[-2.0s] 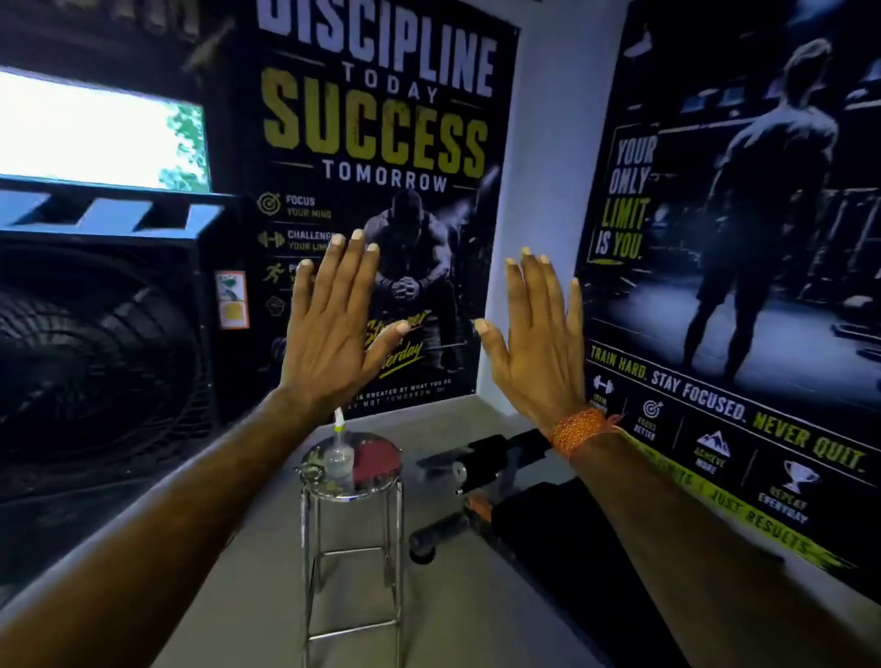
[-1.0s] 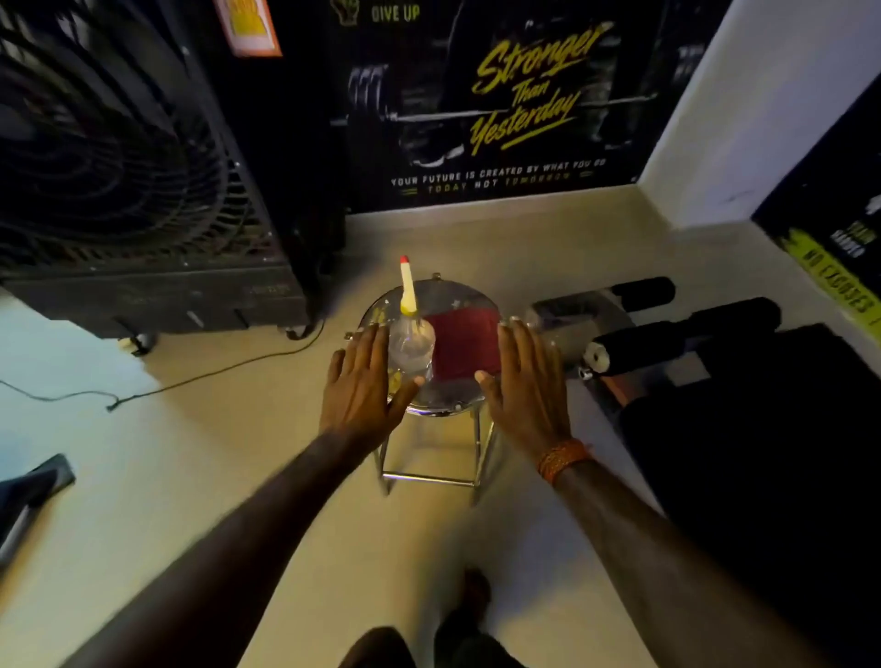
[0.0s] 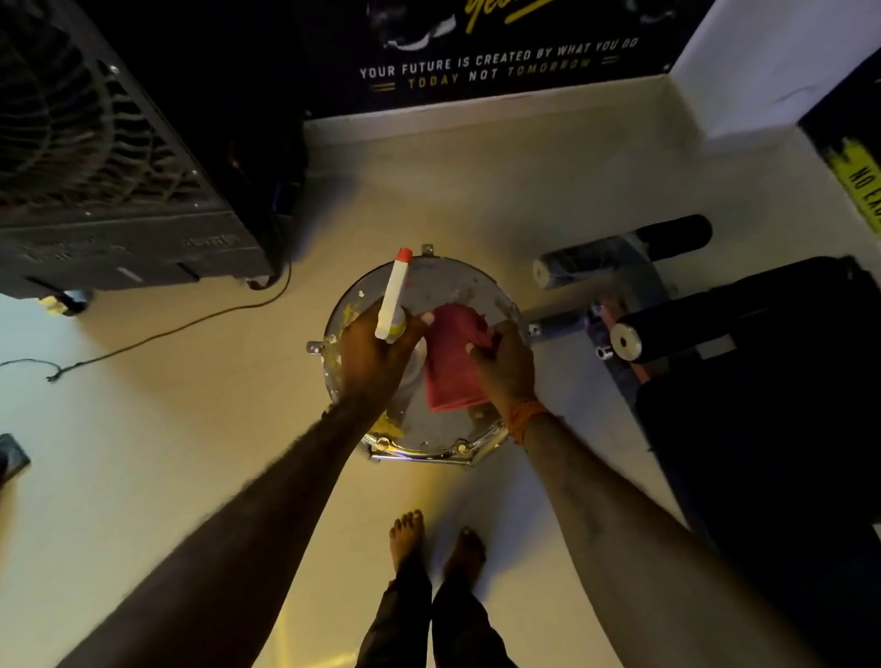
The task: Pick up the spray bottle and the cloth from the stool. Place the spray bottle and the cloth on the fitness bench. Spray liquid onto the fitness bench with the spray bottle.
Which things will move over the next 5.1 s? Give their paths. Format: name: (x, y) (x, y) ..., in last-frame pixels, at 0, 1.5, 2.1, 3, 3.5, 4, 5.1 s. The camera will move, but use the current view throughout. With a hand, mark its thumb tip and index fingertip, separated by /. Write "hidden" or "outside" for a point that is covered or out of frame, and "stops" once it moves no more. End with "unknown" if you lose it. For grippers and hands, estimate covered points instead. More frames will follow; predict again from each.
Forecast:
clear spray bottle with white and red trigger head: (396, 331) outside (858, 608) (772, 519) (710, 469) (682, 496) (699, 563)
pinkish-red cloth: (456, 357) outside (850, 641) (864, 647) stops
left hand: (426, 318)/(411, 324) outside outside (819, 520)/(827, 515) (750, 462)/(743, 462) (719, 481)/(703, 489) (747, 577)/(721, 565)
right hand: (468, 350)/(484, 344) outside (860, 661)/outside (794, 519)/(820, 497) (722, 472)/(759, 436) (723, 486)/(754, 458) (752, 579)/(795, 570)

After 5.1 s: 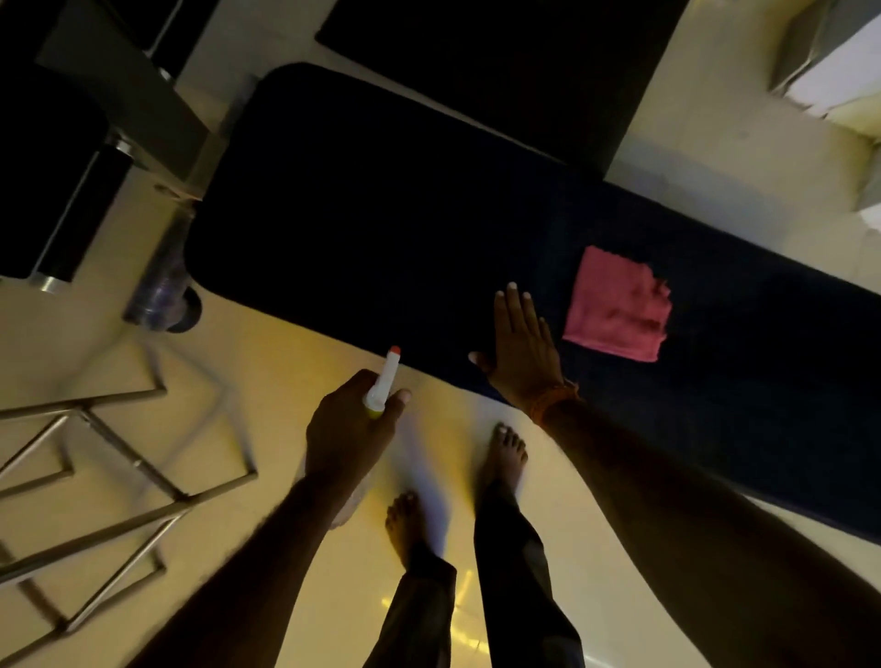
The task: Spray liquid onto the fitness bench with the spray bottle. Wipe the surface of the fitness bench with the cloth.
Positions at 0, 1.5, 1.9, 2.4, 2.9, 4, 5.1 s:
clear spray bottle with white and red trigger head: (369, 420) (569, 286) (673, 274) (649, 280) stops
pinkish-red cloth: (618, 306) (605, 305) (763, 336) (738, 374) (506, 331) (309, 100) (301, 104)
left hand: (409, 390)/(387, 399) (613, 262)/(590, 236) (741, 254)/(700, 230) (676, 327)/(614, 288) (489, 312)/(477, 293) (270, 107)/(245, 70) (303, 171)/(240, 124)
right hand: (473, 351)/(504, 293) (622, 303)/(642, 310) (763, 326)/(781, 324) (742, 359)/(752, 361) (531, 317)/(570, 257) (327, 130)/(327, 69) (279, 128)/(265, 95)

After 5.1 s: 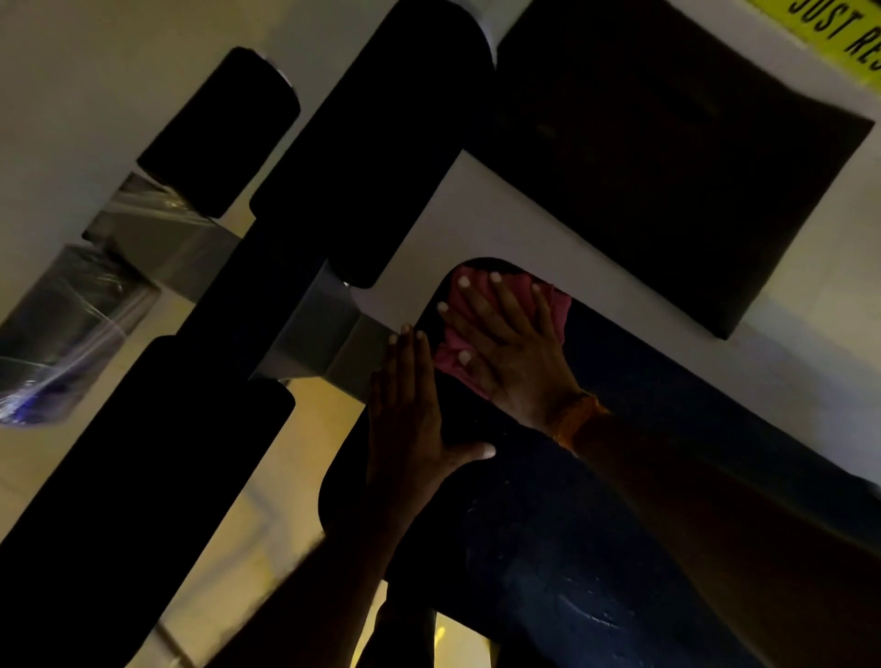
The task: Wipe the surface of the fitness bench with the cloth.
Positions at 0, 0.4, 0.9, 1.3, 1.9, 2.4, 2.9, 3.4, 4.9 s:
pinkish-red cloth: (498, 325) (493, 308) (500, 348) (490, 351) (574, 414) (652, 357) (685, 427) (694, 437) (778, 549)
left hand: (508, 444)/(417, 336) (510, 442)/(418, 335) (504, 449)/(420, 339) (510, 460)/(410, 363) (559, 499)/(482, 386) (605, 504)/(543, 392) (642, 529)/(586, 408) (681, 559)/(632, 431) (699, 629)/(695, 505)
right hand: (465, 348)/(453, 301) (463, 312)/(456, 269) (469, 370)/(462, 322) (457, 376)/(443, 331) (564, 437)/(552, 391) (634, 364)/(654, 325) (669, 444)/(688, 401) (674, 458)/(691, 416) (752, 558)/(778, 529)

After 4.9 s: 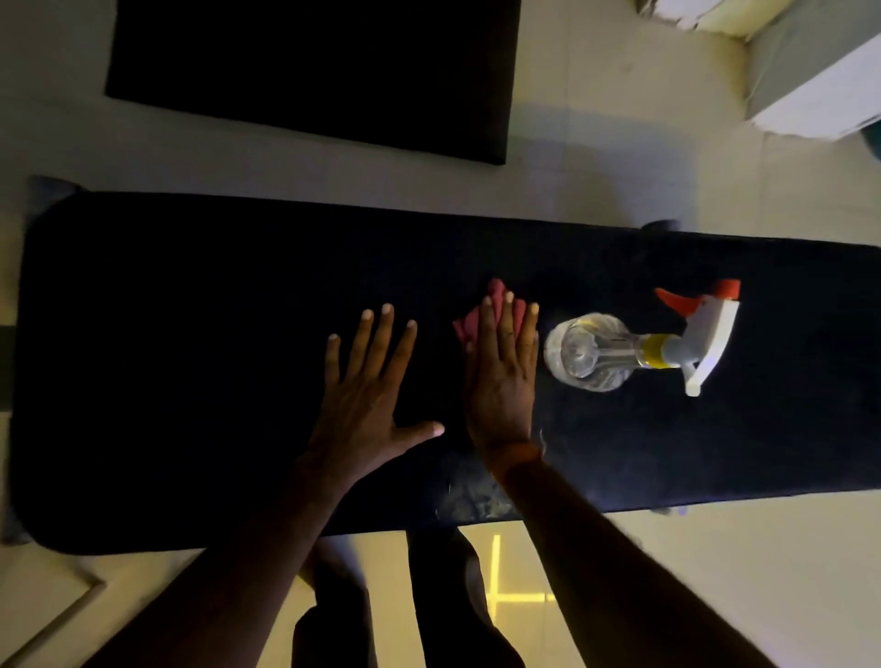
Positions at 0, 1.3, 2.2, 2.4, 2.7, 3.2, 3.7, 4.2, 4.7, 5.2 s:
pinkish-red cloth: (493, 320) (342, 341) (147, 349) (161, 316) (96, 338) (37, 415) (118, 455) (159, 426) (89, 485) (88, 472)
left hand: (444, 424)/(404, 323) (279, 484)/(216, 376) (188, 496)/(75, 423) (176, 492)/(65, 437) (198, 463)/(68, 452) (215, 469)/(59, 502) (149, 493)/(74, 502) (134, 446)/(133, 451) (44, 531)/outside (139, 435)/(71, 404)
right hand: (472, 340)/(491, 303) (323, 361)/(340, 315) (154, 382)/(123, 336) (166, 342)/(143, 298) (111, 365)/(75, 325) (74, 424)/(7, 420) (146, 470)/(104, 457) (170, 419)/(146, 400) (69, 430)/(48, 394) (175, 404)/(139, 368)

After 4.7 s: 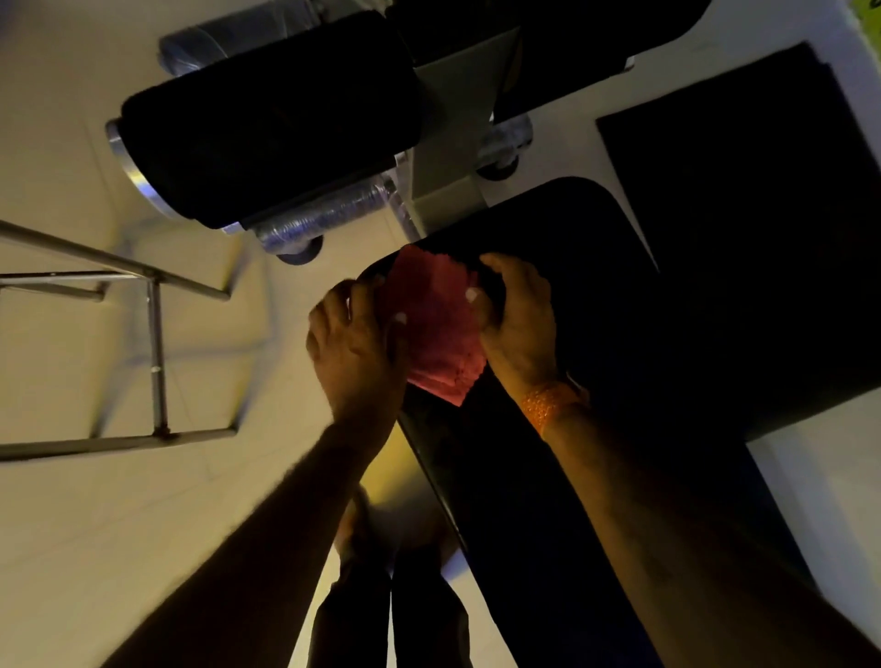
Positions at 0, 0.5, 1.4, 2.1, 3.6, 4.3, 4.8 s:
pinkish-red cloth: (432, 322) (420, 305) (407, 329) (457, 383) (516, 538) (546, 546) (570, 496)
left hand: (395, 315)/(373, 284) (460, 324)/(471, 271) (433, 362)/(434, 305) (476, 403)/(501, 364) (523, 573)/(549, 530) (546, 574)/(574, 530) (584, 523)/(609, 481)
right hand: (471, 291)/(485, 261) (505, 342)/(512, 299) (500, 359)/(513, 314) (523, 461)/(547, 416) (563, 650)/(596, 605) (586, 659)/(621, 615) (583, 636)/(625, 606)

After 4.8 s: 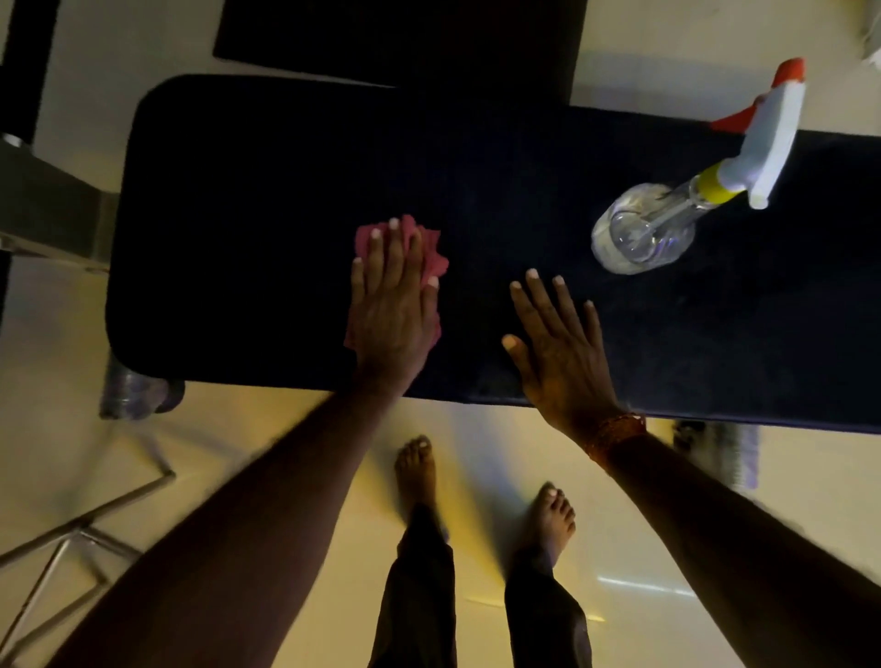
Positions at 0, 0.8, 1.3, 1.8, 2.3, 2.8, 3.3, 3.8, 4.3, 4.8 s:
pinkish-red cloth: (398, 275) (495, 251) (533, 260) (528, 321) (508, 335) (573, 380) (563, 335) (542, 227) (534, 207) (518, 237)
left hand: (424, 277)/(407, 234) (521, 274)/(531, 227) (553, 289)/(570, 246) (545, 345)/(567, 299) (531, 335)/(513, 290) (598, 398)/(602, 349) (581, 353)/(588, 299) (557, 241)/(559, 189) (557, 223)/(546, 169) (493, 236)/(472, 185)
right hand: (513, 335)/(522, 286) (552, 346)/(575, 298) (569, 350)/(593, 304) (600, 366)/(614, 318) (626, 382)/(628, 332) (657, 388)/(654, 335) (631, 354)/(650, 308) (623, 324)/(657, 290) (582, 312)/(625, 294) (561, 305)/(602, 292)

